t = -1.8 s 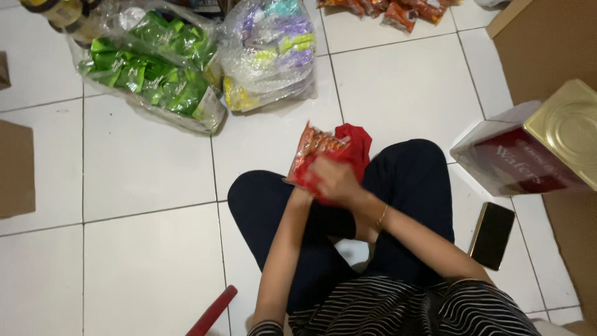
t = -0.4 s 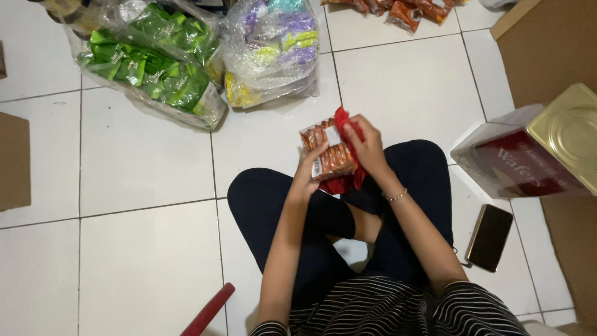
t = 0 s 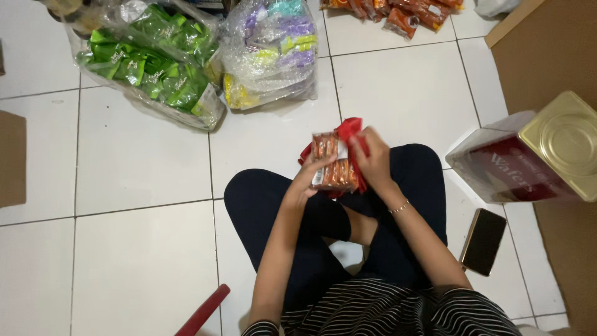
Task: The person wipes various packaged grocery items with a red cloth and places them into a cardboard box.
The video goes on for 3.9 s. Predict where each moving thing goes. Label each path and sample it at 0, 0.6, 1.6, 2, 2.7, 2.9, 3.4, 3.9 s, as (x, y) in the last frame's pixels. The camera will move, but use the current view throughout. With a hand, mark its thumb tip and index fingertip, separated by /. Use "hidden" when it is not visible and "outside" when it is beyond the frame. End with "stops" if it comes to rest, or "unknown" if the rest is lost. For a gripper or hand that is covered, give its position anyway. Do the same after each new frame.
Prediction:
red cloth: (349, 149) (344, 171) (347, 158) (342, 156) stops
orange shrimp paste packet: (333, 161) (312, 141) outside hidden hidden hidden hidden hidden
left hand: (341, 156)/(337, 146) (311, 134)/(307, 130) (345, 167)/(336, 163) (346, 190)/(339, 179) (348, 191)/(340, 180) (347, 190)/(338, 179) (349, 187)/(342, 180) (347, 185)/(339, 176)
right hand: (351, 143)/(356, 144) (348, 181)/(350, 171) outside outside outside outside outside outside

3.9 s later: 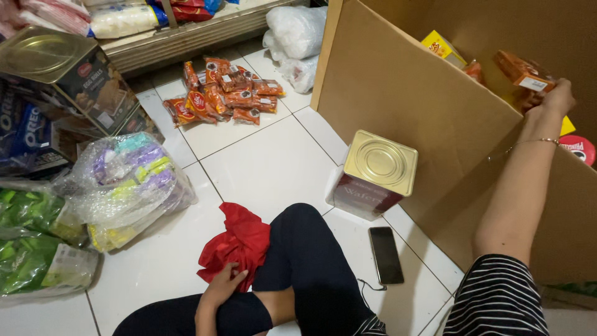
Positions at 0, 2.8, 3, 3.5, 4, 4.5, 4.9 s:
red cloth: (236, 245) (219, 197) (219, 198) (220, 198) (218, 200) (244, 210) (244, 210)
orange ABC shrimp paste packet: (245, 116) (245, 116) (245, 116) (238, 113) (243, 160) (228, 208) (212, 242)
left hand: (250, 274)/(243, 267) (259, 226)/(235, 214) (259, 226)/(236, 214) (261, 229)/(237, 215) (257, 226)/(234, 210) (219, 221)/(224, 225) (227, 249)/(208, 240)
right hand: (558, 76)/(555, 86) (321, 50)/(326, 58) (267, 107)/(276, 106) (239, 105)/(243, 112) (241, 157)/(243, 157) (233, 220)/(238, 202) (233, 232)/(230, 228)

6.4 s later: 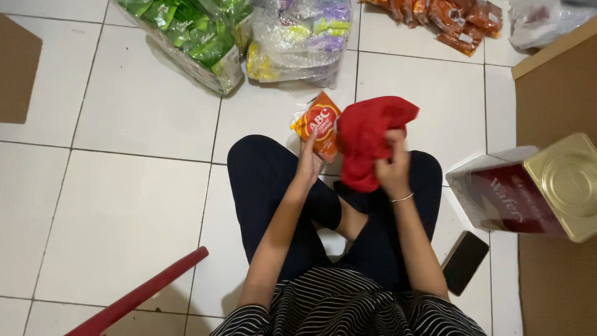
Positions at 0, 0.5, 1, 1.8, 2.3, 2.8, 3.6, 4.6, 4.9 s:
red cloth: (371, 138) (340, 142) (335, 139) (327, 140) (331, 136) (338, 144) (348, 154) (326, 164) (340, 145)
orange ABC shrimp paste packet: (318, 125) (315, 123) (305, 124) (301, 127) (308, 120) (314, 122) (326, 141) (316, 124) (311, 155)
left hand: (318, 124)/(316, 120) (317, 121)/(321, 117) (308, 116)/(326, 115) (304, 132)/(322, 127) (309, 128)/(327, 123) (306, 128)/(326, 122) (310, 126)/(328, 128) (305, 133)/(330, 129) (301, 125)/(323, 127)
right hand: (377, 151)/(381, 140) (333, 126)/(333, 105) (321, 151)/(315, 122) (314, 142)/(312, 110) (328, 128)/(327, 90) (340, 117)/(341, 88) (355, 134)/(354, 122) (310, 184)/(304, 156) (326, 138)/(331, 105)

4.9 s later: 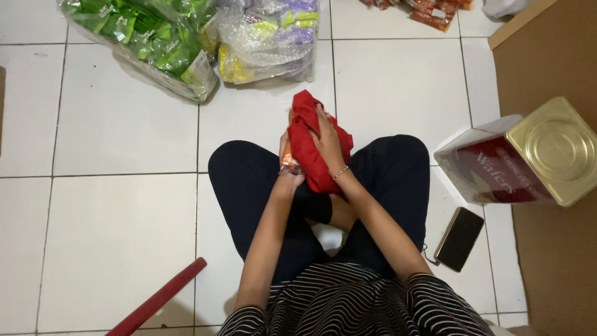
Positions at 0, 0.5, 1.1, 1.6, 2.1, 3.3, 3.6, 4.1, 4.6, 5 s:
red cloth: (317, 142) (309, 144) (359, 126) (356, 114) (339, 137) (346, 168) (361, 164) (338, 173) (338, 172) (344, 171)
orange ABC shrimp paste packet: (292, 154) (281, 156) (292, 141) (313, 137) (307, 140) (299, 148) (293, 147) (298, 149) (298, 146) (301, 156)
left hand: (278, 125)/(301, 124) (278, 125)/(303, 117) (267, 129)/(296, 118) (295, 130)/(296, 119) (312, 139)/(289, 120) (279, 130)/(319, 119) (282, 130)/(317, 116) (273, 130)/(312, 118) (277, 129)/(316, 120) (290, 125)/(322, 123)
right hand: (305, 135)/(304, 102) (302, 143)/(297, 109) (393, 112)/(394, 106) (369, 131)/(364, 119) (345, 170)/(334, 162) (362, 161)/(361, 137) (394, 138)/(392, 129) (316, 193)/(312, 169) (322, 196)/(317, 173) (332, 175)/(334, 157)

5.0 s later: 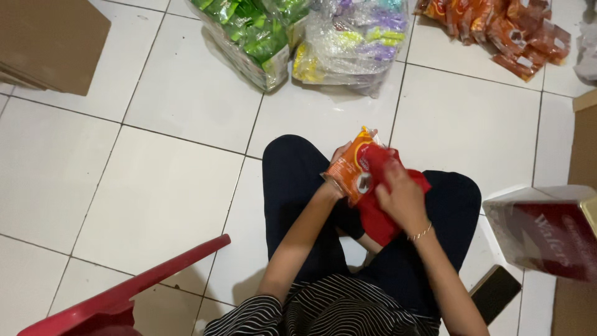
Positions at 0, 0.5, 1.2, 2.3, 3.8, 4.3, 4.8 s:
red cloth: (388, 194) (387, 191) (374, 186) (381, 185) (372, 182) (380, 191) (415, 192)
orange ABC shrimp paste packet: (354, 168) (359, 170) (350, 172) (347, 168) (345, 167) (339, 156) (368, 156)
left hand: (352, 136)/(383, 142) (361, 143)/(384, 150) (362, 139)/(384, 146) (348, 136)/(377, 143) (338, 137)/(364, 138) (318, 137)/(348, 125) (360, 145)/(370, 142)
right hand: (376, 195)/(381, 178) (367, 200)/(371, 181) (368, 178)/(369, 165) (363, 175)/(364, 160) (365, 170)/(361, 153) (388, 174)/(384, 171) (443, 183)/(444, 161)

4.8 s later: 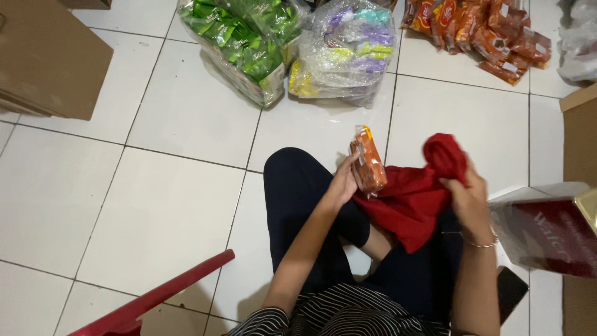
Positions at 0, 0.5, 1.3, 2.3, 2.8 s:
red cloth: (415, 194) (427, 194) (404, 182) (381, 187) (386, 188)
orange ABC shrimp paste packet: (368, 161) (378, 163) (361, 168) (364, 160) (353, 227)
left hand: (358, 152)/(368, 148) (359, 164)/(370, 158) (327, 143)/(373, 145) (327, 144)/(376, 146) (345, 152)/(372, 142)
right hand: (442, 184)/(441, 163) (452, 191)/(449, 182) (393, 177)/(376, 161) (360, 197)/(343, 191) (361, 202)/(349, 194)

